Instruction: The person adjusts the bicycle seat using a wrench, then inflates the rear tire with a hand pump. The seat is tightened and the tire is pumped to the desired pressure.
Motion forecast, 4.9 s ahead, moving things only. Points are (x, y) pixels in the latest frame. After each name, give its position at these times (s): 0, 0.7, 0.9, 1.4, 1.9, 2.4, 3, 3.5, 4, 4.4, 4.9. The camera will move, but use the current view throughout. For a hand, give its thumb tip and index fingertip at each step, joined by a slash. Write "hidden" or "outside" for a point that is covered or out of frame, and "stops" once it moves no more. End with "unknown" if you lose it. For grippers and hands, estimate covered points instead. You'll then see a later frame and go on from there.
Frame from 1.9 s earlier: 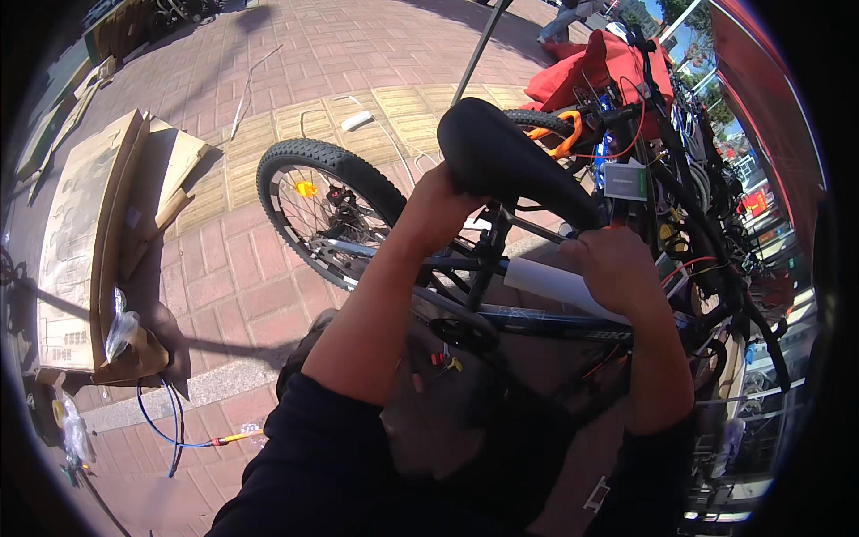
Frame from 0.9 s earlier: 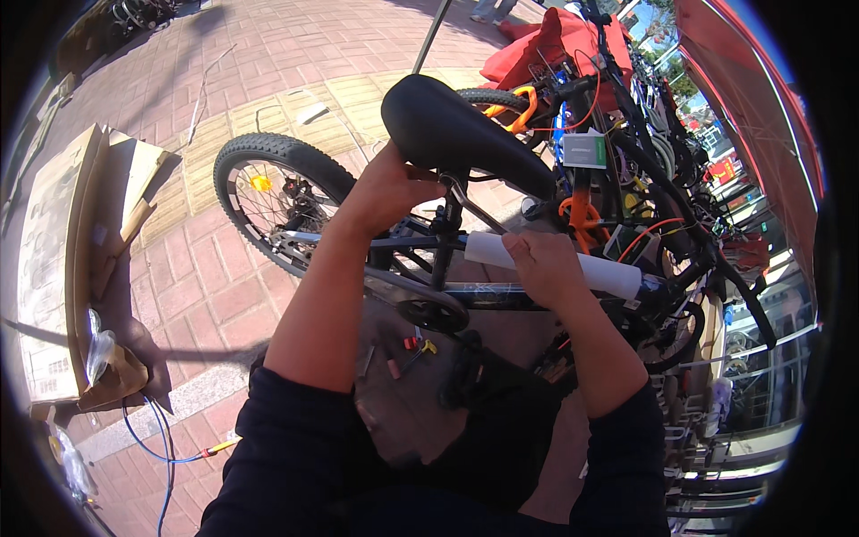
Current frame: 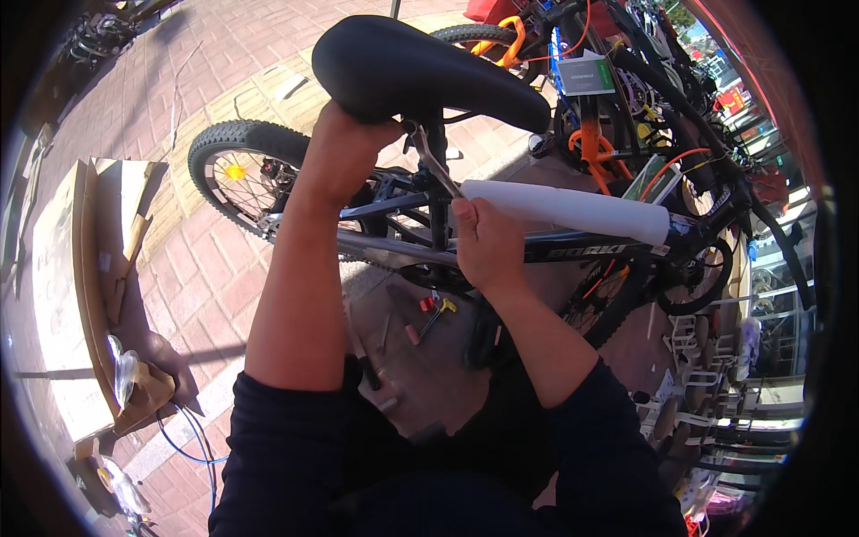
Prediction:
silver offset wrench: (440, 172) (460, 175) (466, 159) (469, 133) (478, 147) (476, 149) (403, 176) (482, 155) (489, 142) (467, 159) (414, 180)
left hand: (403, 127)/(406, 100) (415, 144)/(411, 101) (407, 139)/(403, 102) (407, 134)/(408, 98) (410, 131)/(406, 97) (387, 99)/(392, 81) (373, 69)/(392, 71) (392, 68)/(408, 84) (401, 63)/(414, 80) (387, 68)/(398, 83) (395, 70)/(412, 89)
right hand: (454, 200)/(467, 221) (483, 198)/(498, 214) (493, 169)/(522, 185) (505, 139)/(538, 138) (506, 167)/(538, 173) (505, 160)/(532, 175) (396, 201)/(392, 223) (509, 174)/(529, 191) (516, 158)/(546, 172) (496, 170)/(515, 194) (405, 212)/(396, 235)

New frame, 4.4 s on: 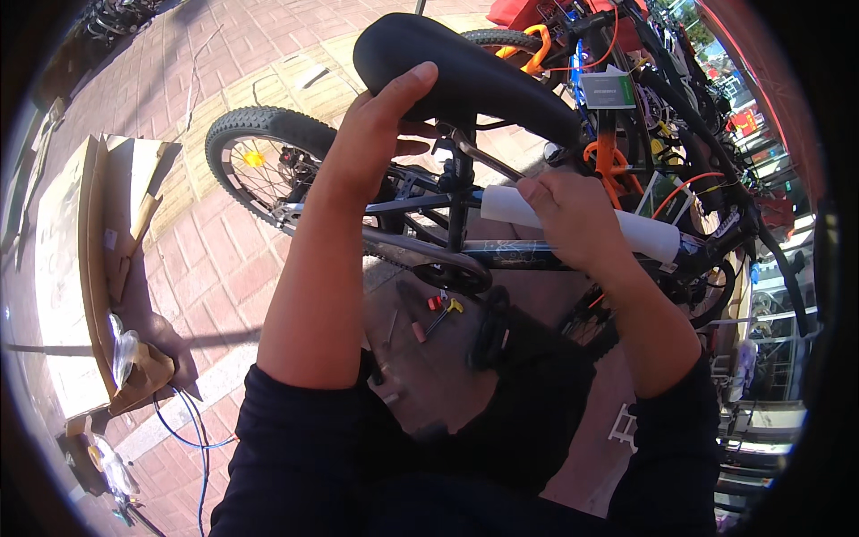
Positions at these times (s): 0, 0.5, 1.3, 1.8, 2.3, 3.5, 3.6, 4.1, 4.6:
silver offset wrench: (497, 164) (439, 180) (517, 144) (499, 167) (439, 169) (510, 157) (507, 157) (452, 171) (489, 191)
right hand: (524, 177)/(538, 203) (428, 210)/(417, 232) (544, 156)/(572, 176) (527, 184)/(541, 210) (421, 193)/(415, 221) (537, 170)/(556, 194) (534, 171)/(552, 196) (446, 203)/(435, 222) (514, 218)/(519, 222)

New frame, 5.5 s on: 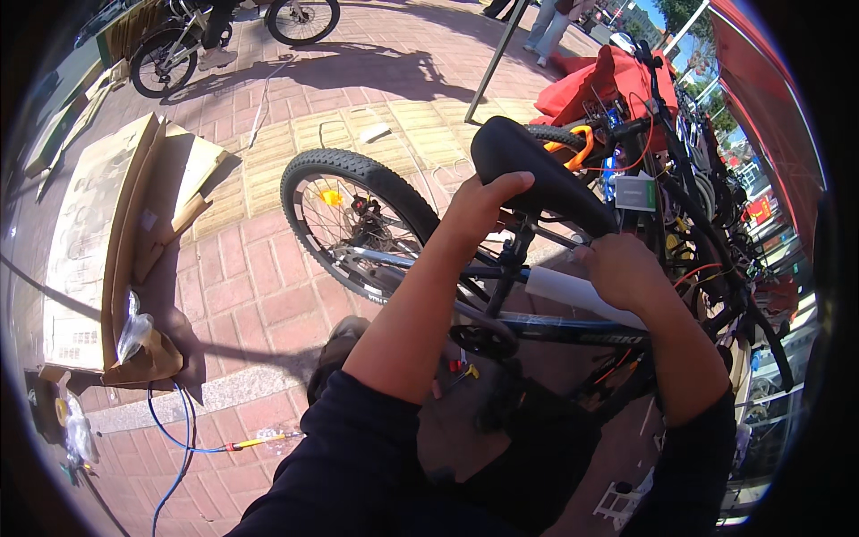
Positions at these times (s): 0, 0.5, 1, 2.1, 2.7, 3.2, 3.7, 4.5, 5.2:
black bicycle saddle: (537, 175) (530, 173) (523, 178) (521, 175) (529, 173) (521, 170) (519, 172) (517, 180) (508, 171)
silver offset wrench: (557, 238) (563, 241) (562, 246) (501, 258) (549, 257) (557, 229) (564, 236) (535, 256) (499, 272)
left hand: (526, 176)/(523, 188) (516, 175)/(513, 183) (507, 166)/(504, 174) (513, 166)/(505, 179) (521, 165)/(512, 183) (518, 163)/(511, 181) (504, 158)/(501, 169) (489, 145)/(495, 144) (490, 155)/(490, 162)
right hand: (581, 250)/(599, 262) (576, 264)/(594, 281) (578, 268)/(584, 281) (489, 287)/(486, 296) (571, 278)/(576, 291) (584, 232)/(602, 245) (583, 247)/(595, 258) (538, 283)/(545, 297) (489, 294)/(492, 307)

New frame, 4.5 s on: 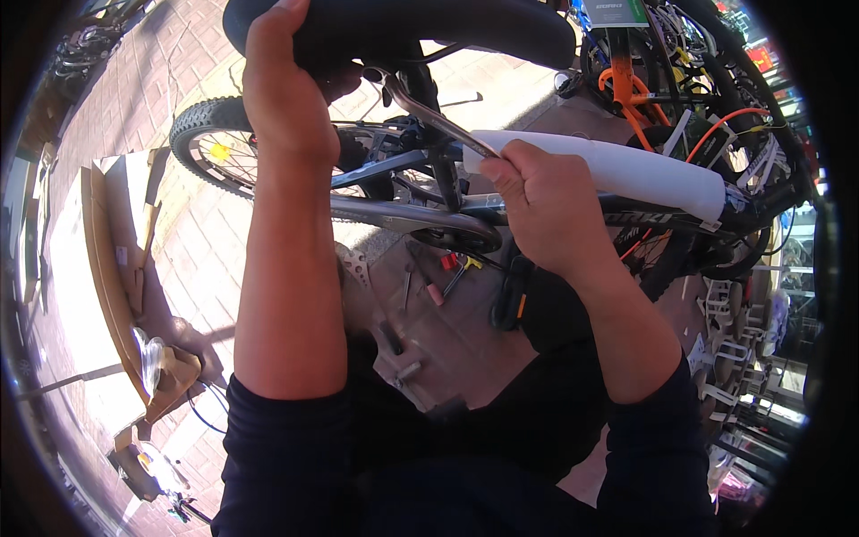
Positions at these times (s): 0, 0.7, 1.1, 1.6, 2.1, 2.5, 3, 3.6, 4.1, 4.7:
black bicycle saddle: (396, 24) (389, 18) (398, 17) (386, 18) (395, 12) (390, 10) (383, 34) (376, 32) (388, 21) (413, 67)
silver offset wrench: (447, 128) (412, 164) outside outside outside (419, 295) (439, 344) stops
black seatpost quick-release lever: (440, 150) (440, 150) (440, 150) (440, 150) (440, 150) (440, 150) (440, 150) (434, 160) (426, 154) (403, 164)
left hand: (275, 7)/outside (314, 14)/(346, 20) (320, 17)/(355, 11) (313, 22)/(350, 12) (324, 15)/(356, 8) (332, 18)/(358, 19) (315, 56)/(343, 43) (307, 49)/(342, 40) (323, 29)/(354, 25) (398, 145)/(402, 149)
right hand: (482, 162)/(505, 178) (425, 191)/(441, 204) (522, 38)/(531, 32) (516, 23)/(516, 30) (527, 46)/(528, 35) (427, 317)/(432, 309) (432, 274)/(436, 267) (421, 164)/(460, 158) (413, 164)/(444, 170) (386, 175)/(404, 175)

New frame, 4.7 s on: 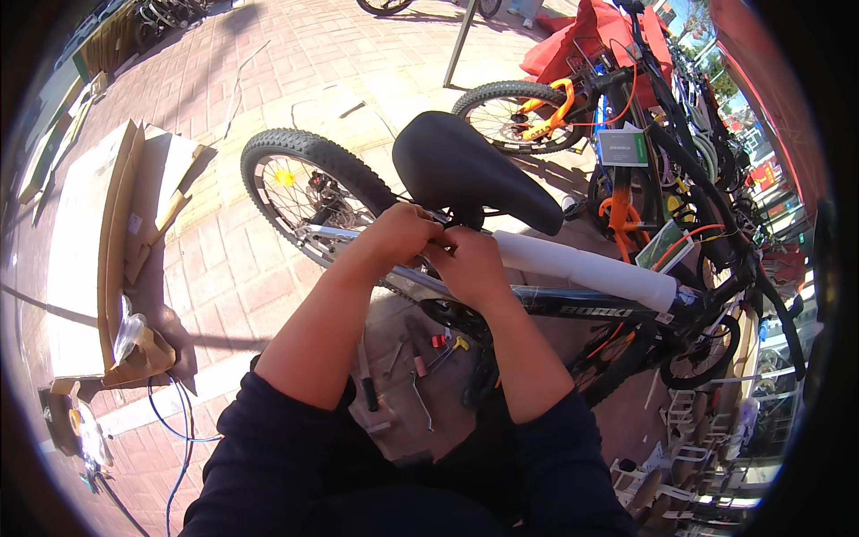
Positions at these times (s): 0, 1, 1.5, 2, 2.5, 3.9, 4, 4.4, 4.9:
black bicycle saddle: (467, 170) (483, 106) stops
black seatpost quick-release lever: (442, 242) (458, 231) (456, 235) (455, 234) (453, 226) (458, 230) (445, 227) (447, 227) (463, 237)
left hand: (440, 227)/(439, 231) (465, 224)/(466, 194) (450, 235)/(444, 242) (453, 223)/(442, 238) (439, 211)/(476, 236) (463, 221)/(431, 236) (442, 206)/(436, 236) (429, 211)/(465, 227) (471, 223)/(464, 241)
right hand: (426, 246)/(437, 251) (511, 163)/(513, 141) (474, 192)/(473, 203) (458, 197)/(469, 205) (458, 193)/(471, 201) (464, 196)/(468, 201) stops

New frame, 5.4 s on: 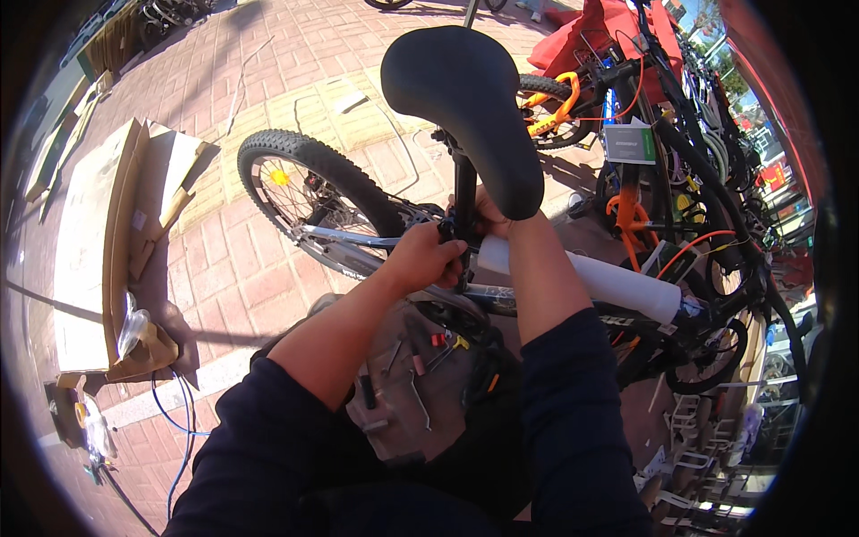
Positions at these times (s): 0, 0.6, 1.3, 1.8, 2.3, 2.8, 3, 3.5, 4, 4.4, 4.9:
black bicycle saddle: (470, 105) (470, 105) (470, 105) (472, 101) (463, 94) (467, 98) (449, 96) (452, 109) (452, 109) (450, 122) (460, 126)
black seatpost quick-release lever: (447, 235) (445, 226) (450, 229) (469, 238) stops
left hand: (467, 248)/(454, 258) (442, 215)/(445, 248) (452, 229)/(424, 238) (437, 187)/(421, 192) (449, 190)/(439, 194) (484, 204)/(467, 195) (478, 202)/(457, 194) (475, 209)/(458, 200) (473, 212)/(455, 201) (473, 216)/(458, 197) (472, 219)/(451, 207)
right hand: (450, 196)/(455, 201) (448, 197)/(453, 204) (453, 195)/(455, 201) (526, 174)/(541, 119) (552, 157)/(544, 101) (573, 70)/(566, 42) (455, 59)/(484, 2) (444, 57)/(484, 26) (453, 68)/(490, 38) (442, 117)/(473, 79) (535, 131)/(552, 108)

